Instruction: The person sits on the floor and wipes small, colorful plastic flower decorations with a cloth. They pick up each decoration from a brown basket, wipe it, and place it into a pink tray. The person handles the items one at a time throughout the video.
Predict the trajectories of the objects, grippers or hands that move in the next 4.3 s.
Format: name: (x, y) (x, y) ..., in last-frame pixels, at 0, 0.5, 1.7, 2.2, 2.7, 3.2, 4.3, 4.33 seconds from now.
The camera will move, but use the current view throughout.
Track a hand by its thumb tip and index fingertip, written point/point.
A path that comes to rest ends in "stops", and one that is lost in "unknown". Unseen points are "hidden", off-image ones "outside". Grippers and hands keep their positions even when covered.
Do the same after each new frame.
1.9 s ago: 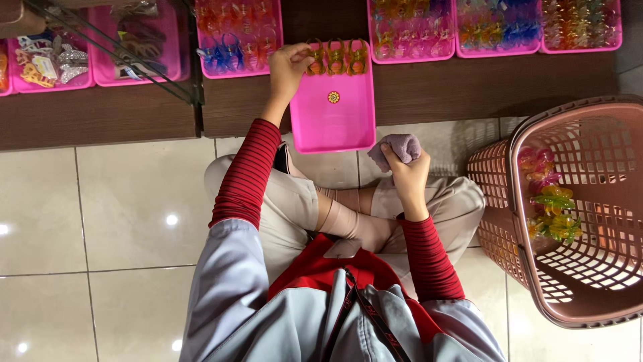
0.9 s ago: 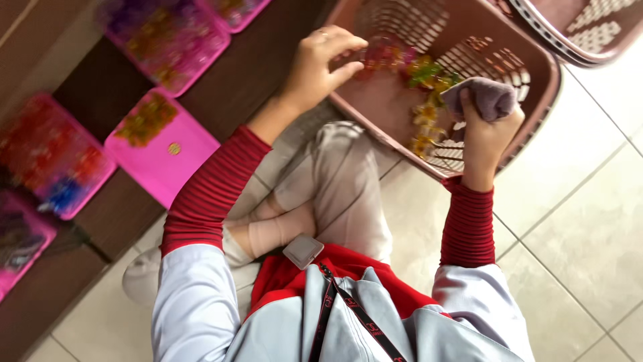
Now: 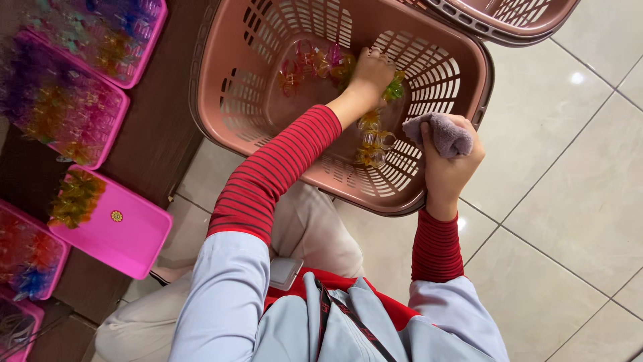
purple cloth: (442, 134) (462, 140) (138, 347) (140, 356) outside outside (160, 320) (150, 325)
yellow-green plastic flower: (387, 86) (368, 86) (142, 318) (140, 320) (144, 311) (132, 316) (126, 326) (126, 324)
left hand: (387, 109)/(387, 70) (367, 114)/(362, 74) (175, 334)/(133, 299) (171, 331)/(132, 302) (169, 324)/(129, 287) (160, 324)/(111, 304) (158, 317)/(91, 326) (159, 313)/(93, 324)
right hand: (425, 124)/(434, 123) (452, 131)/(460, 129) outside/(129, 326) outside/(132, 344) outside outside/(121, 343) (144, 314)/(137, 309) (144, 320)/(135, 315)

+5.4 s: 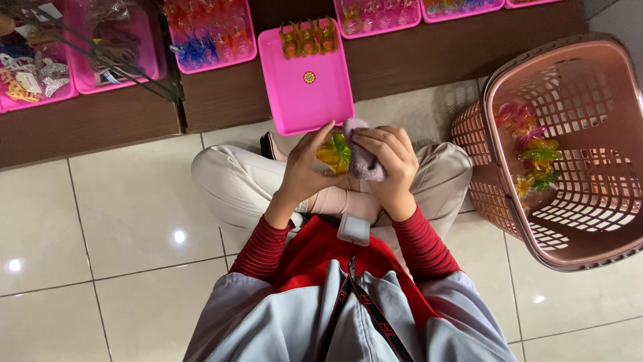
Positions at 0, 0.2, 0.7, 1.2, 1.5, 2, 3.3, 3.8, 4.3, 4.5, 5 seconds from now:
purple cloth: (362, 153) (342, 164) (357, 173) (366, 149) (353, 145) (348, 125) (599, 200) (625, 221) (629, 221) (632, 222) (625, 217)
yellow-green plastic flower: (336, 152) (323, 138) (324, 144) (332, 136) (322, 125) (266, 60) (266, 41) stops
left hand: (347, 171)/(331, 122) (344, 158)/(317, 111) (334, 160)/(317, 120) (337, 156)/(329, 123) (322, 137)/(306, 120) (262, 61)/(258, 49) (516, 115)/(539, 102) (523, 156)/(547, 144) (520, 150)/(532, 142) (528, 136)/(531, 144) (517, 132)/(534, 136)
right hand: (355, 151)/(353, 138) (334, 167)/(332, 154) (343, 166)/(340, 163) (341, 146)/(348, 142) (327, 137)/(336, 140) (334, 117)/(338, 117) (592, 182)/(599, 182) (615, 203)/(623, 205) (620, 202)/(625, 205) (622, 202)/(629, 204) (614, 198)/(622, 201)

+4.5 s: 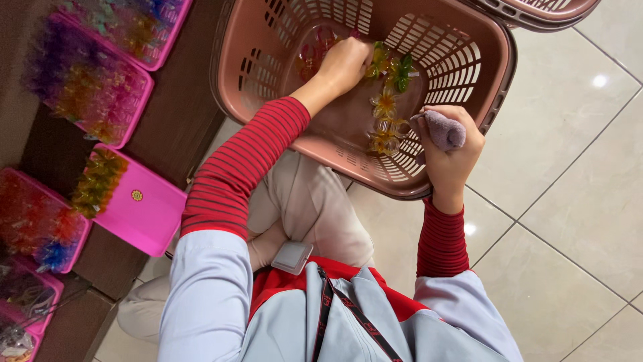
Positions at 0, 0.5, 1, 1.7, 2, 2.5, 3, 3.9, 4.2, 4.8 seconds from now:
purple cloth: (442, 131) (432, 132) (439, 131) (204, 321) (158, 346) (146, 341) (165, 345) (208, 247) (217, 239) (150, 346)
yellow-green plastic flower: (378, 60) (376, 56) (366, 84) (189, 278) (180, 288) (172, 299) (160, 296) (160, 276) (169, 289) (134, 323)
left hand: (352, 63)/(361, 68) (352, 55)/(368, 46) (360, 113)/(359, 69) (208, 282)/(191, 254) (193, 288)/(183, 269) (187, 299)/(180, 279) (167, 301)/(168, 273) (177, 300)/(125, 303) (170, 322)/(113, 314) (156, 312)/(124, 319)
right hand: (419, 116)/(425, 116) (407, 121)/(418, 118) (425, 127)/(425, 113) (189, 335)/(188, 305) (147, 359)/(145, 324) (135, 351)/(134, 328) (155, 361)/(155, 332) (194, 255)/(205, 262) (206, 257)/(210, 251) outside/(145, 337)

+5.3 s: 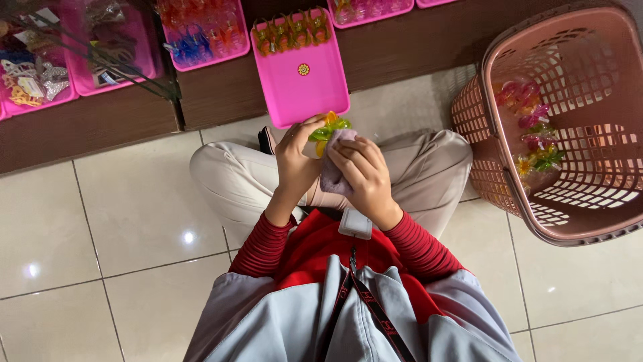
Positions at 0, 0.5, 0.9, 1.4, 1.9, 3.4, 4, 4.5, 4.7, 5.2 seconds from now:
purple cloth: (338, 163) (330, 149) (323, 147) (347, 131) (334, 130) (447, 132) outside (635, 193) (630, 194) (637, 194)
yellow-green plastic flower: (328, 131) (308, 137) (305, 134) (315, 130) (307, 138) hidden (268, 69) stops
yellow-green plastic flower: (547, 159) (547, 159) (547, 159) (547, 159) (547, 159) (547, 159) (547, 159) (547, 159) (544, 157) (635, 142)
left hand: (333, 139)/(324, 123) (320, 145)/(307, 126) (314, 139)/(303, 122) (325, 142)/(306, 115) (295, 141)/(291, 127) (325, 57)/(329, 40) (540, 148)/(563, 135) (522, 151)/(534, 150) (515, 144)/(533, 152) (568, 157)/(600, 142)
right hand: (328, 170)/(328, 149) (318, 163)/(319, 137) (313, 164)/(313, 136) (324, 132)/(327, 135) (317, 131)/(320, 128) (442, 122)/(445, 117) outside (636, 190)/(642, 181) (629, 193)/(637, 181) (634, 195)/(640, 185)

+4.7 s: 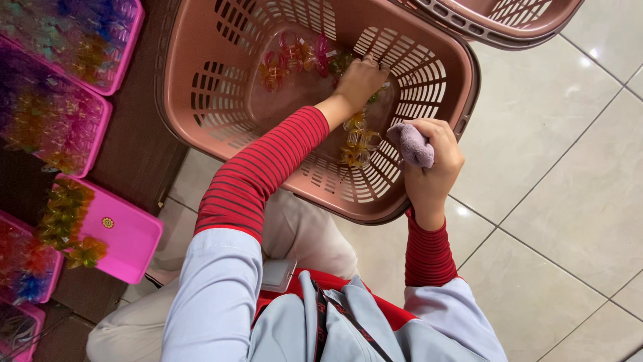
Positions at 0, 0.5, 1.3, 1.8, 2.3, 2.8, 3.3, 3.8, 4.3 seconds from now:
purple cloth: (412, 145) (415, 145) (149, 352) outside outside outside outside (160, 297) outside
yellow-green plastic flower: (375, 90) (366, 95) (100, 350) outside outside outside outside outside outside
left hand: (356, 82)/(380, 73) (366, 108)/(373, 75) (179, 288)/(146, 262) (151, 321)/(118, 300) (156, 327)/(124, 310) outside/(113, 329) (105, 352)/(73, 338) outside (122, 361)/outside
right hand: (414, 140)/(406, 129) (416, 144)/(408, 134) outside/(137, 321) outside outside outside outside (150, 307)/(153, 309) outside

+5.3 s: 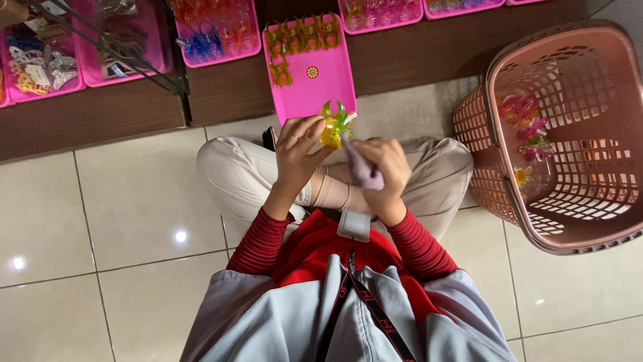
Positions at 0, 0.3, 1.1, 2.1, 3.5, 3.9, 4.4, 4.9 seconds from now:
purple cloth: (363, 166) (348, 156) (380, 156) (353, 154) (351, 133) (363, 133) (517, 153) (635, 202)
yellow-green plastic flower: (336, 125) (336, 123) (328, 134) (334, 117) (299, 73) (298, 72) (293, 69) (293, 69)
left hand: (336, 140)/(326, 120) (334, 148)/(326, 133) (328, 152)/(314, 131) (307, 145)/(293, 104) (296, 75)/(292, 67) (297, 72)/(287, 57) (468, 107)/(476, 93) (519, 151)/(540, 143)
right hand: (360, 166)/(353, 143) (343, 163)/(336, 143) (374, 141)/(372, 140) (340, 140)/(344, 140) (345, 123)/(346, 118) (358, 123)/(359, 118) (515, 138)/(519, 132) (628, 190)/(641, 187)

